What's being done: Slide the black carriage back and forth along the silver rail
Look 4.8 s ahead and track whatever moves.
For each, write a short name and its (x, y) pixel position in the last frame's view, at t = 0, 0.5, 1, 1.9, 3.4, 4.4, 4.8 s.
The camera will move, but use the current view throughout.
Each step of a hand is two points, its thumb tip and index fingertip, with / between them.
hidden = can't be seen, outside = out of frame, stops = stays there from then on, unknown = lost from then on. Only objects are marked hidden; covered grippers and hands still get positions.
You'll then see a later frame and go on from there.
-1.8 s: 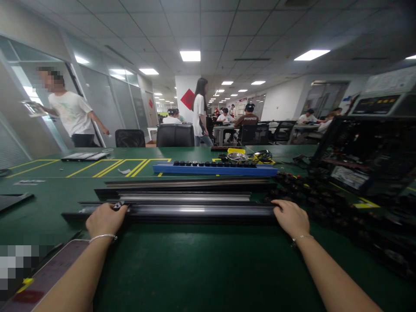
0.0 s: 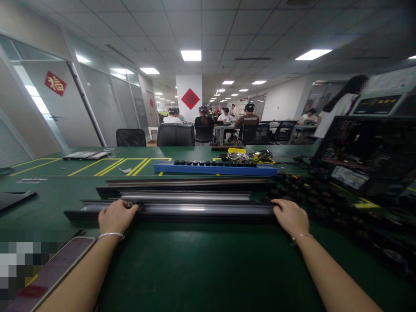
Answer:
small black rail carriage: (130, 205) (132, 204) (134, 204) (137, 205) (140, 205) (147, 205) (149, 206)
left hand: (136, 204)/(130, 208) (138, 204)/(131, 209) (140, 205)/(133, 210) (143, 205)/(135, 210) (146, 205)/(138, 210) (152, 206)/(143, 209) (153, 205)/(144, 209)

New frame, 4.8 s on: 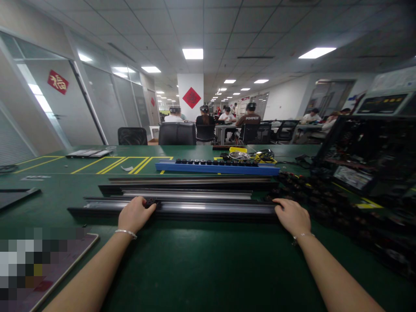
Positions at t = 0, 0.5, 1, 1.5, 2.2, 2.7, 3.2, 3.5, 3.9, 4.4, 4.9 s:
small black rail carriage: (151, 204) (155, 204) (158, 204) (160, 204) (164, 204) (165, 204) (166, 205) (167, 205) (169, 205) (172, 205) (175, 205)
left hand: (155, 203)/(146, 207) (158, 204)/(150, 207) (161, 204)/(153, 208) (163, 204)/(154, 207) (164, 205)/(157, 207) (165, 206)/(158, 206) (165, 206)/(159, 206) (166, 207)/(161, 207) (168, 208)/(164, 209) (169, 209)/(167, 207) (170, 210)/(170, 206)

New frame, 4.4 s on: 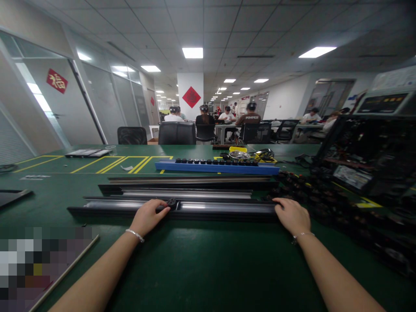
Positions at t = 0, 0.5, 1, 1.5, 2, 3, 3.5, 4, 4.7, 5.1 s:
small black rail carriage: (172, 205) (175, 204) (177, 204) (179, 204) (182, 205) (187, 205) (189, 206) (191, 205) (194, 205) (196, 205)
left hand: (169, 208)/(167, 207) (170, 210)/(170, 205) (172, 211)/(173, 206) (174, 213)/(175, 207) (176, 214)/(178, 207) (179, 218)/(183, 207) (181, 219)/(185, 207) (182, 221)/(187, 206) (183, 223)/(190, 206) (184, 224)/(191, 207)
right hand: (279, 205)/(273, 201) (279, 205)/(273, 201) (279, 205)/(273, 201) (279, 205)/(273, 201) (279, 205)/(273, 201) (279, 205)/(274, 201) (279, 205)/(273, 201) (279, 205)/(273, 201) (232, 213)/(225, 206) (208, 223)/(201, 210)

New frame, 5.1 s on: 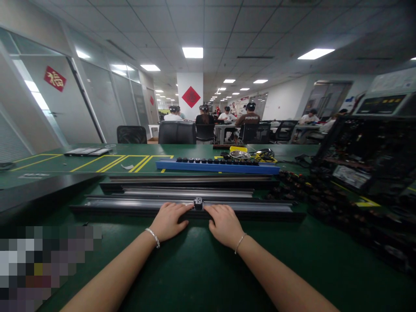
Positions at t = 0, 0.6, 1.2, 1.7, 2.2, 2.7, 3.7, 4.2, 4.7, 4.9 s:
small black rail carriage: (198, 204) (200, 203) (203, 203) (205, 203) (209, 203) (213, 204) (218, 204) (220, 203) (222, 204) (223, 204)
right hand: (211, 221)/(203, 209) (213, 221)/(204, 209) (215, 221)/(206, 209) (218, 221)/(209, 209) (222, 222)/(212, 209) (226, 221)/(215, 209) (229, 218)/(221, 210) (229, 218)/(222, 210) (231, 217)/(225, 211) (231, 217)/(227, 212)

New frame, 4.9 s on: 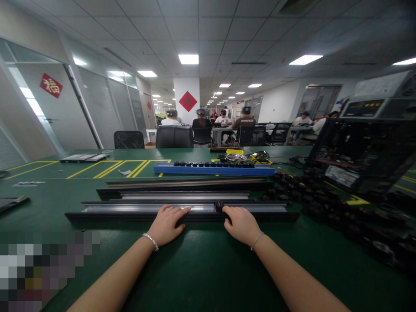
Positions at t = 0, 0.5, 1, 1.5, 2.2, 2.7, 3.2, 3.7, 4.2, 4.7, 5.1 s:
small black rail carriage: (220, 206) (221, 207) (223, 207) (226, 206) (230, 206) (231, 206) (232, 206) (237, 206) (238, 206) (238, 206) (243, 206)
right hand: (228, 219)/(223, 214) (227, 218)/(226, 215) (230, 216)/(229, 215) (232, 215)/(232, 215) (235, 212)/(236, 215) (236, 211)/(237, 216) (238, 209)/(241, 217) (234, 207)/(240, 205) (235, 206)/(237, 206) (235, 207)/(238, 206) (241, 206)/(243, 207)

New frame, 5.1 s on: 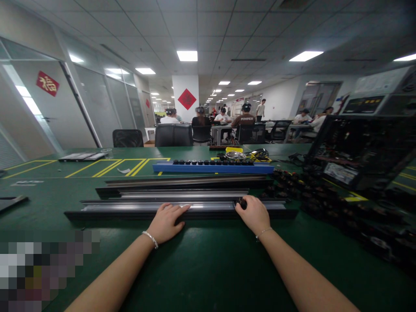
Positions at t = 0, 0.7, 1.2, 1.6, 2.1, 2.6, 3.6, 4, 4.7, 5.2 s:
small black rail carriage: (242, 204) (248, 203) (253, 202) (256, 203) (258, 203) (260, 203) (264, 201) (266, 201) stops
right hand: (240, 203)/(242, 204) (246, 203)/(249, 204) (250, 203)/(253, 204) (253, 203)/(256, 203) (255, 203)/(258, 203) (258, 203)/(260, 202) (262, 203)/(265, 202) (263, 203)/(266, 201) (263, 201)/(267, 199) (267, 201)/(272, 195)

